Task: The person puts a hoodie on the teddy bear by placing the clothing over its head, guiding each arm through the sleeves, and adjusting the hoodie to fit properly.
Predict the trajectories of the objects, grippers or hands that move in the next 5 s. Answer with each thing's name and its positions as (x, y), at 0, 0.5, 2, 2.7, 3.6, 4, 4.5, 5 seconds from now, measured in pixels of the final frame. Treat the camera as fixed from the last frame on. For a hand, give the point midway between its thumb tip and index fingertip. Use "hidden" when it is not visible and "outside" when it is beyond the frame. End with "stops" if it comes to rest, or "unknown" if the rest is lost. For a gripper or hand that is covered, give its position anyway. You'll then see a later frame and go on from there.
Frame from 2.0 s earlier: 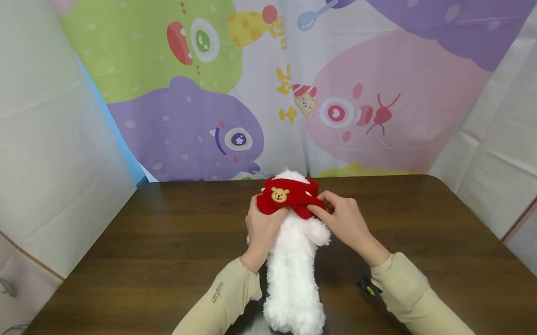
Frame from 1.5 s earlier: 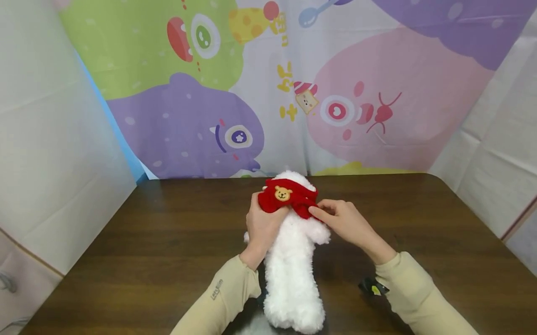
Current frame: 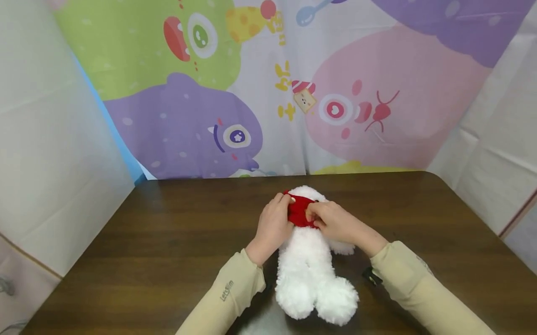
white plush teddy bear: (305, 248) (303, 250) (309, 258) (308, 256) (313, 267) (310, 267) (317, 265) (316, 262)
red knit hoodie with bear patch: (299, 211) (296, 215) (304, 228) (306, 226) (304, 238) (303, 238) (305, 233) (305, 231)
left hand: (288, 208) (285, 214) (294, 223) (284, 205) (281, 202) (279, 202) (281, 202) (285, 211)
right hand: (307, 218) (302, 216) (310, 223) (303, 202) (298, 207) (299, 206) (303, 199) (305, 196)

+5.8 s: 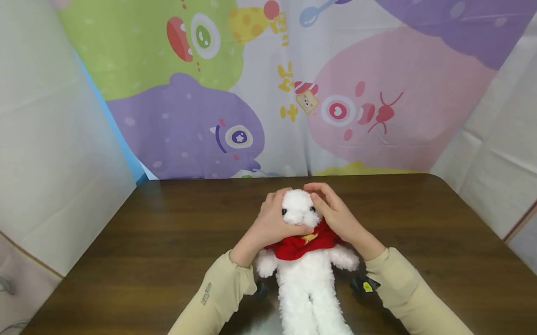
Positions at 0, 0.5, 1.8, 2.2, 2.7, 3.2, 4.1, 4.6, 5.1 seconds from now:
white plush teddy bear: (305, 273) (299, 261) (303, 259) (307, 260) (300, 254) (304, 253) (299, 249) stops
red knit hoodie with bear patch: (302, 246) (298, 230) (296, 229) (300, 231) (297, 225) (299, 224) (294, 219) stops
left hand: (297, 206) (285, 195) (278, 195) (264, 202) (260, 198) (270, 216) (258, 202) (275, 223) (273, 219)
right hand: (304, 191) (304, 197) (317, 221) (320, 222) (323, 224) (320, 228) (321, 226) (320, 223) (315, 228)

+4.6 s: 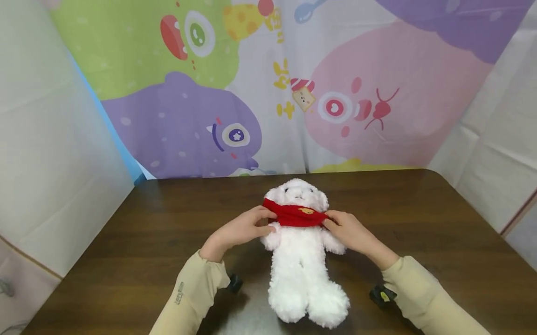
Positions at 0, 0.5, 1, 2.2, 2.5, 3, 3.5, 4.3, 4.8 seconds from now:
white plush teddy bear: (300, 246) (298, 246) (305, 245) (303, 242) (307, 244) (297, 243) (302, 244) (308, 241) (303, 229)
red knit hoodie with bear patch: (296, 216) (295, 216) (300, 214) (299, 212) (299, 214) (295, 216) (298, 216) (299, 212) (298, 204)
left hand: (273, 221) (271, 217) (273, 215) (276, 223) (274, 229) (270, 227) (281, 222) (294, 224) (283, 212)

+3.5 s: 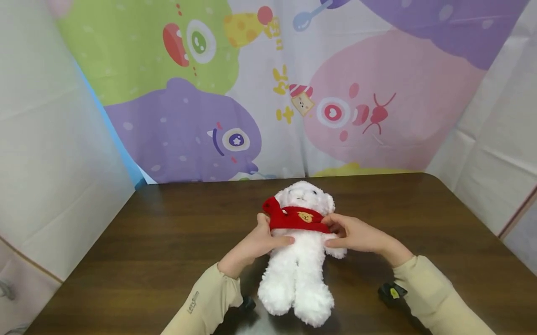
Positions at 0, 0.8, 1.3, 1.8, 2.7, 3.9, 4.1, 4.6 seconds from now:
white plush teddy bear: (301, 247) (308, 244) (302, 232) (299, 226) (297, 227) (301, 231) (299, 231) (296, 230)
red knit hoodie with bear patch: (297, 219) (298, 215) (297, 207) (294, 202) (290, 201) (301, 200) (295, 203) (288, 203)
left hand: (280, 225) (293, 226) (282, 215) (275, 213) (272, 210) (291, 215) (289, 213) (278, 208)
right hand: (318, 232) (320, 227) (318, 226) (318, 218) (318, 218) (312, 209) (308, 213) (311, 227)

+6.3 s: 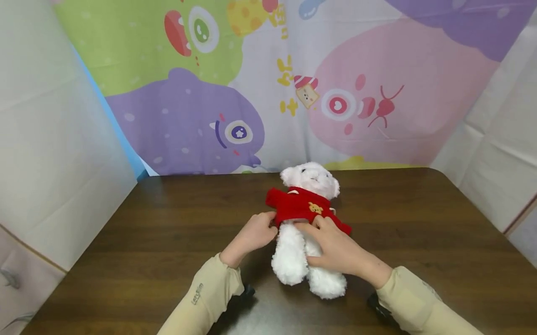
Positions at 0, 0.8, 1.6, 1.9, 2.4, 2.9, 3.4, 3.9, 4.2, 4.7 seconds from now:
white plush teddy bear: (295, 234) (302, 246) (308, 252) (305, 256) (308, 257) (311, 251) (310, 252) (306, 252) (298, 255) (298, 257)
red knit hoodie with bear patch: (305, 207) (294, 211) (289, 225) (288, 230) (288, 232) (290, 225) (290, 225) (288, 224) (288, 224) (287, 234)
left hand: (276, 223) (285, 214) (276, 229) (266, 218) (271, 218) (271, 228) (278, 229) (258, 218) (256, 215) (269, 217)
right hand: (297, 238) (292, 230) (286, 222) (282, 226) (286, 227) (294, 218) (292, 221) (297, 220) (295, 222) (275, 217)

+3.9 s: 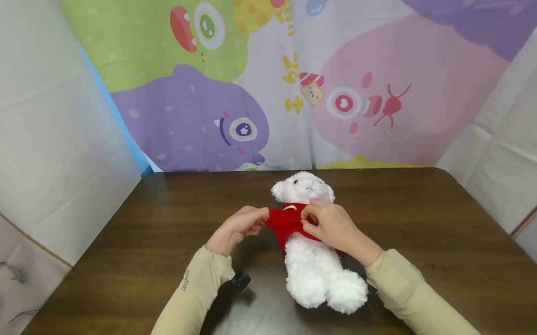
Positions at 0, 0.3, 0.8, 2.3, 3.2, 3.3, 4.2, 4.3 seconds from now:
white plush teddy bear: (310, 251) (302, 253) (302, 255) (307, 259) (298, 255) (298, 255) (306, 258) (307, 257)
red knit hoodie with bear patch: (292, 222) (292, 223) (291, 232) (290, 239) (297, 228) (299, 228) (301, 233) (302, 232)
left hand: (262, 216) (261, 213) (274, 215) (268, 216) (275, 212) (275, 213) (269, 226) (270, 226)
right hand: (301, 218) (299, 221) (280, 216) (280, 220) (304, 244) (308, 241) (325, 222) (323, 221)

